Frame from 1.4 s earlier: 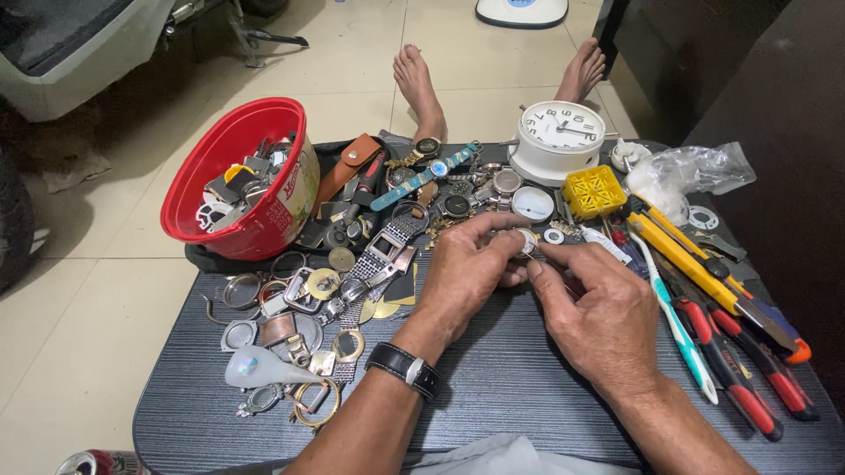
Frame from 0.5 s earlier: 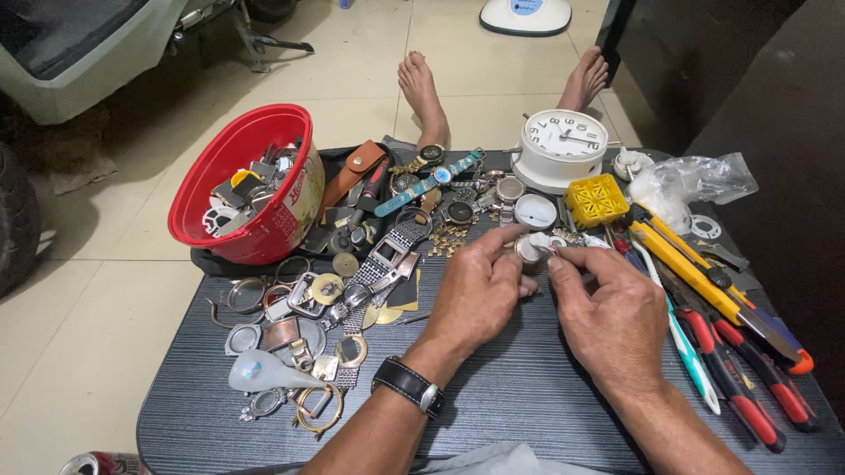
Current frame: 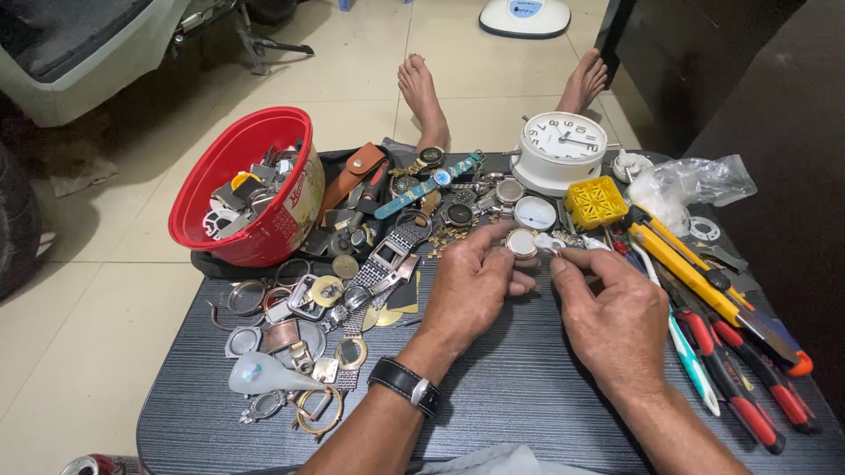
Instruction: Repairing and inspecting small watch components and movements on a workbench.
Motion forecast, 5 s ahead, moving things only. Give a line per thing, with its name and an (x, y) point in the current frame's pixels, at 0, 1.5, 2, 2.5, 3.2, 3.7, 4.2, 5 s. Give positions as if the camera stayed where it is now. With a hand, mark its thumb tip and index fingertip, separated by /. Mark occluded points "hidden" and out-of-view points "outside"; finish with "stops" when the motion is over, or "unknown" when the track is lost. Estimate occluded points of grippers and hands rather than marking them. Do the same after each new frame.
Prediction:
small round watch case: (522, 243) (524, 248) (526, 252) (524, 249) (530, 253) (516, 241) (532, 256) (530, 247)
pink tweezers: (554, 251) (541, 265) (537, 267) (537, 263) (550, 252) (551, 257) (554, 251) (540, 260)
small white cotton wad: (544, 241) hidden hidden hidden (535, 244) (538, 248) (540, 245) (526, 251)
left hand: (505, 257)/(519, 226) (517, 247)/(521, 233) (518, 251)/(526, 241) (517, 250)/(525, 239) (525, 268)/(534, 235) (516, 256)/(513, 223) (525, 271)/(529, 237) (513, 266)/(519, 232)
right hand: (563, 270)/(564, 262) (547, 276)/(543, 266) (544, 280)/(547, 262) (545, 280)/(545, 263) (558, 268)/(559, 259) (559, 274)/(560, 265) (559, 268)/(556, 260) (547, 271)/(542, 265)

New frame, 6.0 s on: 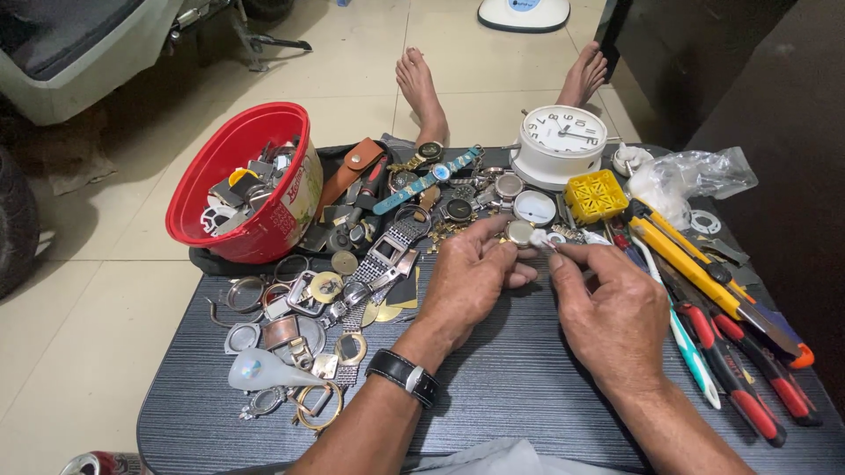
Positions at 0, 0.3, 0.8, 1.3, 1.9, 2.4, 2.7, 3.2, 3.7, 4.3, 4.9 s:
small round watch case: (520, 232) (520, 233) (534, 247) (528, 241) (516, 234) (516, 235) (493, 218) (481, 234) stops
pink tweezers: (552, 247) (540, 251) (555, 243) (557, 243) (553, 235) (551, 230) (550, 225) (553, 229) (530, 250) (531, 247) (552, 226)
small white cotton wad: (539, 237) (526, 242) (542, 235) (545, 235) (538, 222) (534, 212) (530, 210) (536, 214) (506, 232) hidden hidden
left hand: (510, 254)/(513, 219) (504, 248)/(501, 221) (517, 260)/(523, 228) (511, 256)/(517, 224) (500, 251)/(503, 218) (511, 248)/(510, 215) (496, 234)/(490, 210) (469, 245)/(471, 227) (423, 293)/(416, 276) (500, 226)/(494, 214) (532, 189)/(522, 198)
right hand: (560, 265)/(562, 257) (549, 265)/(543, 259) (562, 259)/(560, 250) (565, 258)/(562, 251) (557, 228)/(561, 217) (554, 239)/(558, 217) (552, 240)/(565, 219) (558, 250)/(559, 237) (552, 262)/(547, 258) (543, 267)/(553, 260) (559, 235)/(568, 239)

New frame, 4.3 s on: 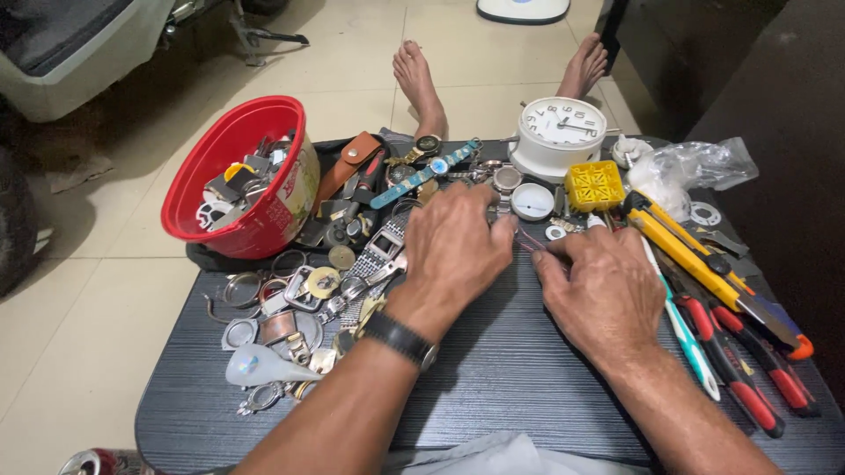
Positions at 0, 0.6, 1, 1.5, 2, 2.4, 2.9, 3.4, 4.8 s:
pink tweezers: (531, 243) (552, 221) (560, 218) (583, 237) (577, 242) (577, 244) hidden hidden hidden
left hand: (499, 221)/(494, 209) (531, 184)/(522, 193) (523, 188)/(528, 184) (563, 204)/(544, 205) (526, 178)/(534, 160) (525, 167)/(530, 159) (533, 257)/(539, 249) (383, 313)/(364, 310) (354, 313)/(332, 316)
right hand: (543, 263)/(553, 255) (559, 230)/(568, 234) (564, 234)/(574, 228) (595, 250)/(601, 250) (585, 252)/(590, 244) (585, 251)/(589, 239) (570, 265)/(576, 255) (573, 279)/(577, 258) (557, 280)/(560, 265)

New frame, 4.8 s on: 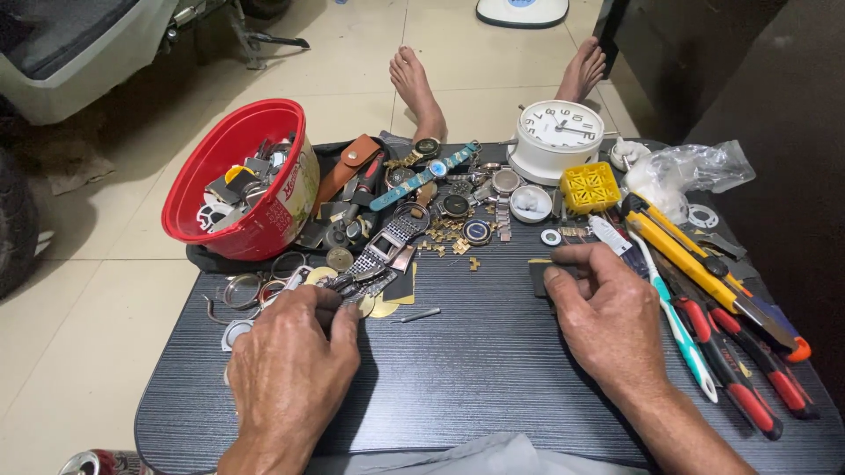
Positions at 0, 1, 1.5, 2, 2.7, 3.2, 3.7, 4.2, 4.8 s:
dark sandpaper piece: (541, 276) (539, 277) (562, 263) (567, 259) (550, 273) (560, 252) (547, 258) (549, 259) (562, 251)
round brass disc: (366, 305) (367, 301) (427, 258) (532, 277) (529, 267) (540, 271) (527, 258) (530, 261) (547, 277)
left hand: (351, 312)/(329, 316) (358, 311)/(359, 295) (410, 267)/(420, 257) (525, 279)/(526, 264) (525, 270)/(527, 254) (531, 266)/(538, 255) (517, 260)/(521, 247) (527, 259)/(529, 254) (535, 267)/(535, 270)
right hand: (553, 278)/(556, 264) (553, 277)/(554, 263) (570, 271)/(575, 250) (555, 274)/(558, 256) (556, 285)/(568, 242) (566, 255)/(584, 227) (549, 264)/(571, 227) (552, 268)/(579, 221) (562, 257)/(581, 223)

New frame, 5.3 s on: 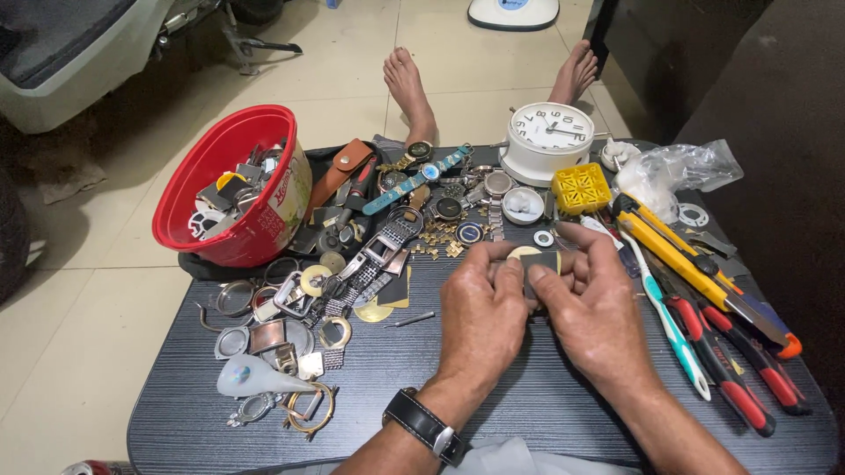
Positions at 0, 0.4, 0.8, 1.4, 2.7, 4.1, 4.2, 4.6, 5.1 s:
dark sandpaper piece: (540, 269) (556, 255) (560, 249) (566, 257) (573, 259) (554, 262) (545, 268) (545, 269) (554, 258)
round brass disc: (524, 261) (535, 272) (534, 269) (542, 266) (547, 267) (532, 275) (525, 268) (525, 267) (540, 280)
thin metal screwdriver: (413, 318) (413, 318) (413, 318) (413, 318) (489, 271) hidden hidden hidden hidden
left hand: (516, 265)/(521, 253) (520, 266)/(523, 258) (514, 265)/(518, 257) (527, 281)/(520, 256) (464, 283)/(459, 283) (524, 283)/(527, 260) (517, 279)/(524, 256) (519, 272)/(510, 244) (526, 276)/(532, 267)
right hand: (541, 277)/(561, 228) (559, 256)/(578, 226) (562, 250)/(580, 228) (563, 261)/(581, 233) (573, 257)/(596, 235) (554, 263)/(567, 239) (546, 278)/(563, 237) (546, 279)/(563, 237) (552, 257)/(571, 241)

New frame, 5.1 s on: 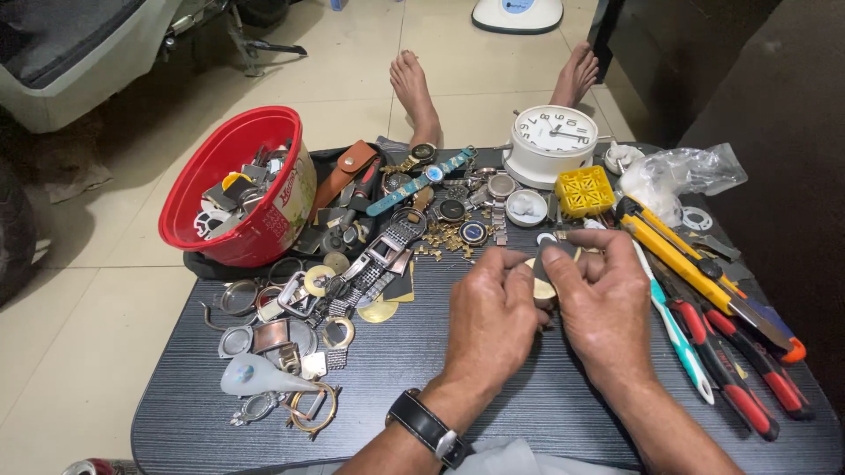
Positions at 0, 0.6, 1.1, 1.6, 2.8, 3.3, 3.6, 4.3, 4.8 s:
dark sandpaper piece: (554, 257) (551, 262) (551, 265) (549, 266) (553, 265) (541, 269) (552, 267) (561, 258) (555, 268)
round brass disc: (540, 280) (529, 267) (533, 277) (530, 276) (536, 281) (531, 260) (532, 275) stops
left hand: (526, 275)/(533, 266) (514, 271)/(520, 264) (514, 267)/(519, 259) (520, 271)/(521, 265) (525, 272)/(528, 269) (515, 266)/(515, 261) (525, 267)/(522, 261) (526, 272)/(529, 269) (526, 273)/(535, 264)
right hand: (552, 257)/(572, 240) (551, 262)/(573, 232) (549, 266)/(566, 235) (544, 275)/(568, 236) (550, 269)/(567, 242) (533, 281)/(557, 234) (550, 275)/(567, 239) (557, 262)/(575, 242) (547, 274)/(568, 241)

